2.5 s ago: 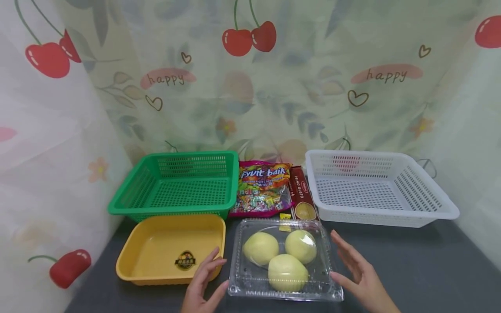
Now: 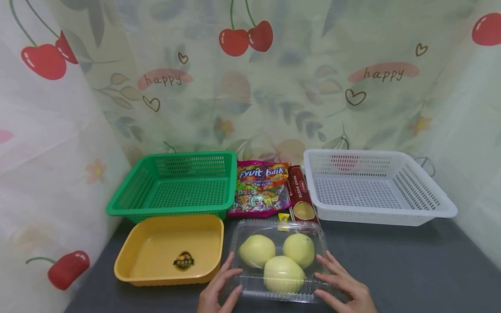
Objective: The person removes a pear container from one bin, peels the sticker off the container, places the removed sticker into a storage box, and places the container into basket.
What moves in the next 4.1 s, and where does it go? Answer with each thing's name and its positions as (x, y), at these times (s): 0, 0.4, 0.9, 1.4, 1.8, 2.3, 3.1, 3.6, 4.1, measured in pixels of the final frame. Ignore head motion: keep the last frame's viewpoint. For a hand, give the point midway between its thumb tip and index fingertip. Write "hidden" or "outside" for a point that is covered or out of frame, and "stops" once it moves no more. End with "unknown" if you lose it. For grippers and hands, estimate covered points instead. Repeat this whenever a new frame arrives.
clear plastic container of pears: (279, 260) (279, 260) (278, 259) (273, 250) (265, 239) (255, 229) (245, 219) (240, 213) (230, 202)
left hand: (244, 272) (243, 272) (242, 271) (236, 263) (226, 254) (214, 242) (205, 230) (199, 223) (192, 212)
right hand: (312, 277) (315, 276) (315, 272) (313, 267) (305, 257) (294, 243) (283, 229) (277, 222) (265, 209)

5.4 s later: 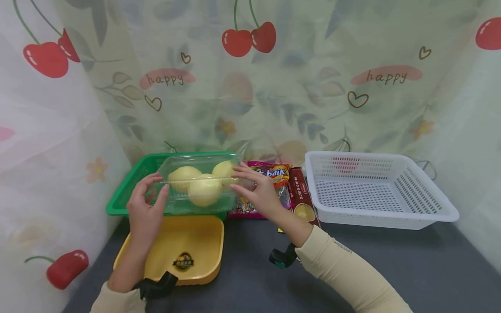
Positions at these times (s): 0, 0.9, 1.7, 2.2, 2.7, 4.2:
clear plastic container of pears: (201, 183) (193, 181) (190, 182) (190, 184) stops
left hand: (170, 181) (164, 174) (164, 169) (165, 170) (164, 172) (167, 182)
right hand: (233, 179) (221, 174) (216, 172) (215, 173) (215, 176) (212, 185)

